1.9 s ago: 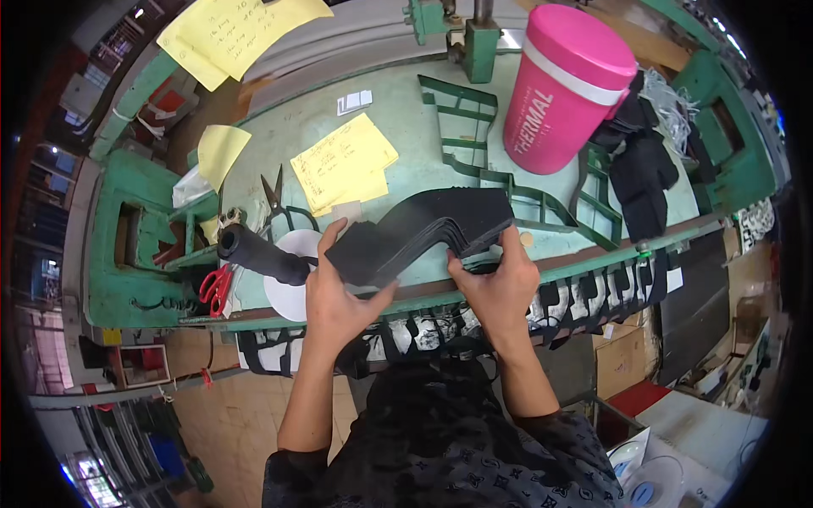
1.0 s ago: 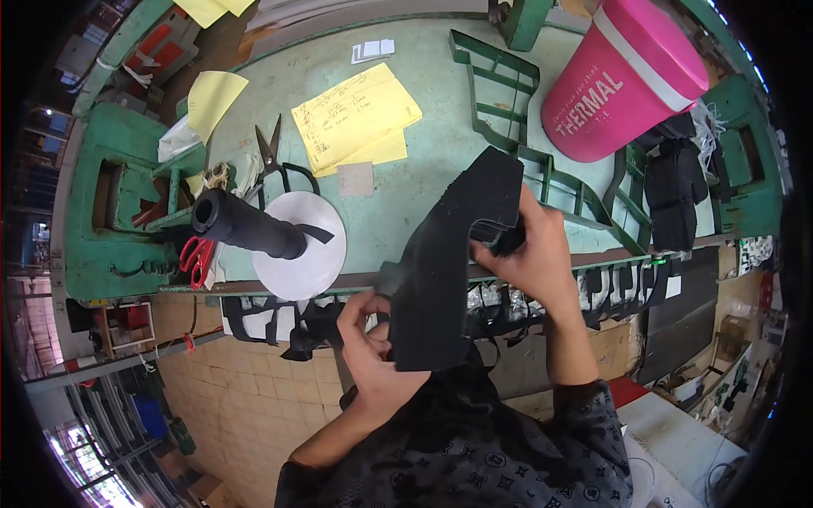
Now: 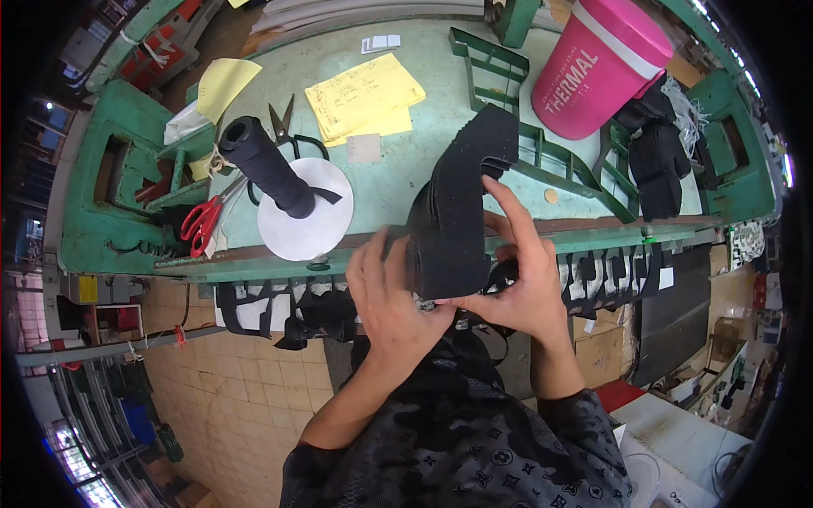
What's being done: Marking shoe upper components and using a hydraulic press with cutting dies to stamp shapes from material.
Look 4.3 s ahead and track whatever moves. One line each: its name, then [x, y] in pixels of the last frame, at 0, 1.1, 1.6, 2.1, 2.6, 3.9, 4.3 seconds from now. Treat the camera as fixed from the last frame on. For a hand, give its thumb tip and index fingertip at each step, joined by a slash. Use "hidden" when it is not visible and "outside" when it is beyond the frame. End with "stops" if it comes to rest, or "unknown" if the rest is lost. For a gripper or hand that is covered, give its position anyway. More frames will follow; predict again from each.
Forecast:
stack of black shoe upper pieces: [455, 210] [436, 197] [455, 221] [459, 227] [459, 228] [487, 229] [461, 215]
left hand: [439, 283]/[404, 234] [441, 274]/[392, 230] [463, 292]/[417, 251] [469, 299]/[414, 242] [457, 304]/[411, 260] [456, 279]/[414, 204] [472, 309]/[473, 254]
right hand: [449, 294]/[488, 173] [470, 199]/[485, 145] [478, 214]/[494, 143] [467, 287]/[461, 262] [461, 286]/[450, 250] [498, 265]/[483, 251] [493, 269]/[484, 244]

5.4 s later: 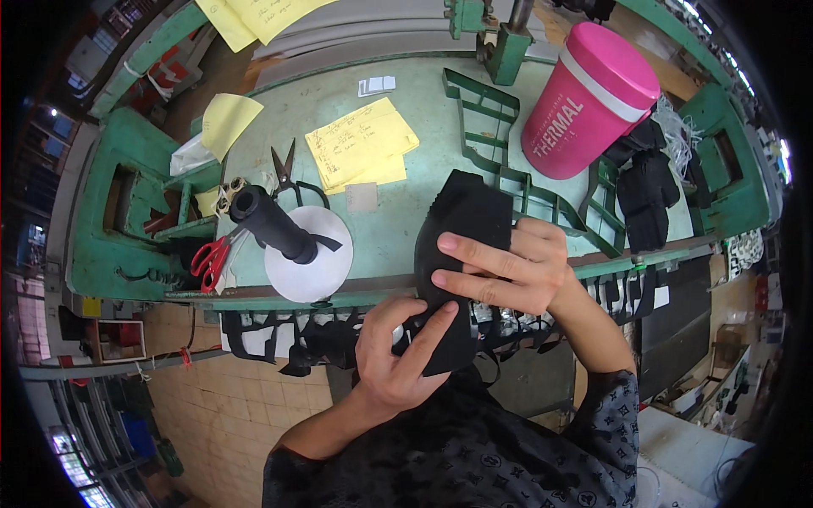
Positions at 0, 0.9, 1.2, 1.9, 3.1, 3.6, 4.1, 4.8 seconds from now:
stack of black shoe upper pieces: [455, 267] [443, 256] [447, 268] [478, 272] [442, 246] [436, 246] [444, 263] [457, 269]
black fabric tie strip: hidden hidden hidden hidden [452, 262] [429, 271] [392, 285] [401, 246]
left hand: [460, 338]/[445, 305] [445, 335]/[428, 298] [419, 353]/[386, 313] [458, 296]/[490, 281] [459, 303]/[473, 301] [406, 310]/[414, 302] [376, 295]/[380, 276] [387, 231]/[393, 214]
right hand: [470, 270]/[441, 266] [462, 269]/[402, 279] [455, 288]/[416, 278] [465, 273]/[477, 266] [448, 356]/[407, 300] [442, 355]/[417, 303] [446, 325]/[430, 301] [485, 291]/[442, 297]

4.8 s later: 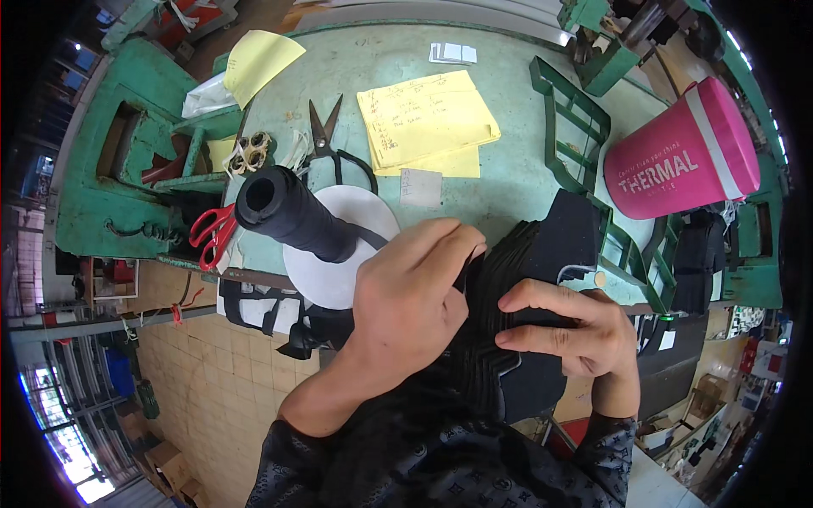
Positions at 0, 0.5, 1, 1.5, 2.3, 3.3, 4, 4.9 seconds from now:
stack of black shoe upper pieces: [527, 311] [529, 293] [530, 274] [539, 303] stops
black fabric tie strip: [467, 269] [474, 243] [452, 257] [456, 267] [557, 275] [507, 257] [495, 239] [496, 241]
left hand: [454, 247]/[471, 232] [464, 216]/[469, 212] [510, 252]/[491, 248] [481, 258]/[494, 255] [507, 258]/[513, 256] [491, 256]/[513, 256] [469, 235]/[466, 231] [491, 242]/[477, 251]
right hand: [545, 336]/[503, 340] [554, 315]/[495, 321] [522, 314]/[493, 316] [609, 265]/[601, 248] [556, 286]/[574, 257] [566, 239]/[578, 234] [509, 221]/[505, 225] [509, 232]/[518, 173]

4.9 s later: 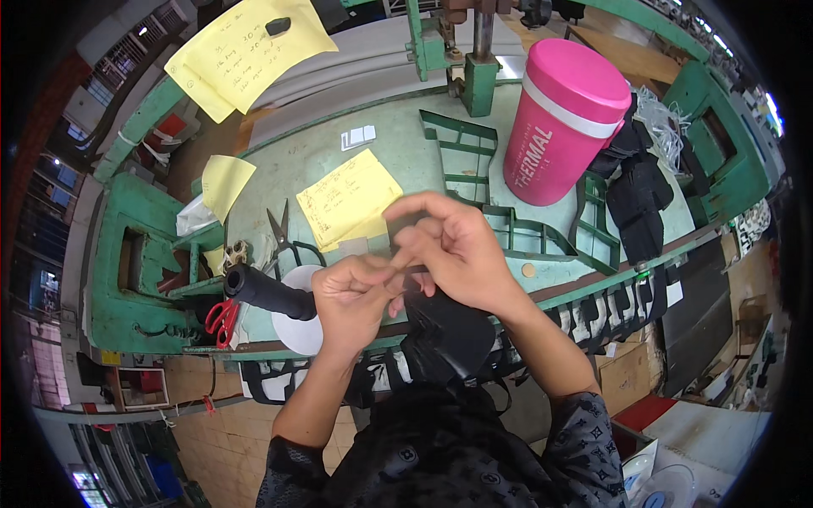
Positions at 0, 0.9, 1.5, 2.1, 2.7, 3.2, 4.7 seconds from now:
black fabric tie strip: [404, 272] [407, 268] [402, 277] [412, 289] [422, 285] [426, 285] [394, 286]
left hand: [400, 274]/[388, 283] [396, 295]/[399, 281] [387, 279]/[385, 268] [385, 289]/[364, 288] [376, 279]/[356, 284] [351, 260]/[327, 273] [338, 281]/[335, 289]
right hand: [397, 262]/[392, 219] [409, 262]/[385, 255] [411, 277]/[395, 264] [415, 281]/[402, 278] [471, 276]/[474, 271] [480, 275]/[484, 278] [439, 297]/[439, 272]

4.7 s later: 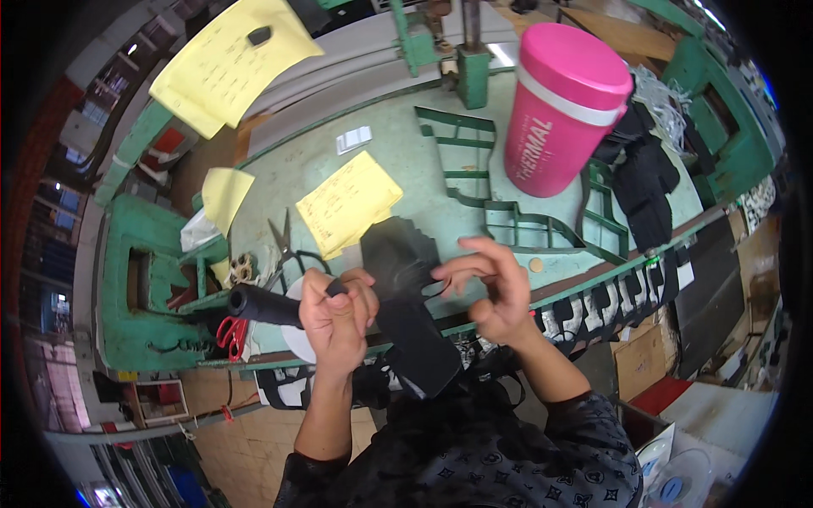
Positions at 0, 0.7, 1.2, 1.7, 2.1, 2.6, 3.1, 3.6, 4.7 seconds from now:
stack of black shoe upper pieces: [404, 305] [404, 305] [404, 305] [404, 305] [404, 305] [404, 305] [404, 305] [404, 305] [420, 298]
black fabric tie strip: [400, 292] [409, 270] [386, 284] [378, 273] [371, 293] [395, 293] [429, 292] [420, 283] [432, 276]
left hand: [342, 291]/[341, 298] [350, 272]/[357, 286] [380, 289]/[361, 264] [368, 286]/[356, 288] [375, 288]/[364, 273] [392, 304]/[379, 301] [369, 314]/[354, 332] [348, 287]/[333, 301] [404, 405]/[387, 390]
right hand: [447, 300]/[445, 275] [460, 254]/[444, 254] [387, 278]/[374, 273] [384, 278]/[371, 276] [384, 282]/[367, 286] [400, 275]/[383, 283] [497, 259]/[487, 262] [477, 249]/[463, 259] [413, 288]/[433, 207]

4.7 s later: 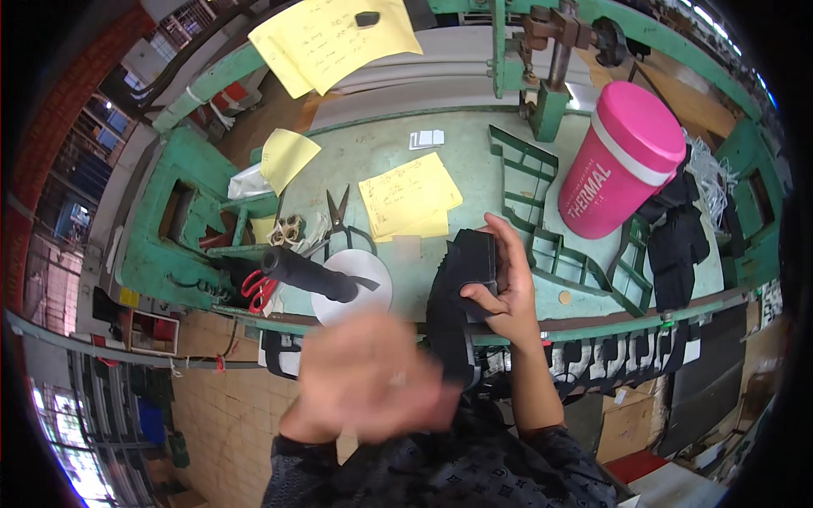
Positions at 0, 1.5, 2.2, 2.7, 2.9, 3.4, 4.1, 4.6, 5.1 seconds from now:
stack of black shoe upper pieces: [455, 298] [446, 303] [446, 303] [446, 303] [446, 303] [446, 303] [446, 303] [453, 302] [450, 321]
black fabric tie strip: [467, 282] hidden hidden hidden hidden hidden [449, 294] stops
thin gold marking pen: hidden hidden hidden hidden hidden [746, 278] [567, 336] [521, 248] [476, 239]
left hand: [421, 391]/[411, 373] [210, 454]/[203, 468] outside [700, 238]/[699, 231] [676, 224]/[673, 213] [730, 288]/[726, 276] [547, 398]/[552, 378] [458, 299]/[462, 231] [446, 355]/[442, 306]
right hand: [447, 289]/[482, 219] [522, 367]/[538, 367] [533, 433]/[530, 442] [584, 415]/[566, 410] [602, 396]/[608, 389] [619, 370]/[626, 367] [555, 335]/[569, 342] [495, 243]/[490, 238] [450, 268]/[448, 270]

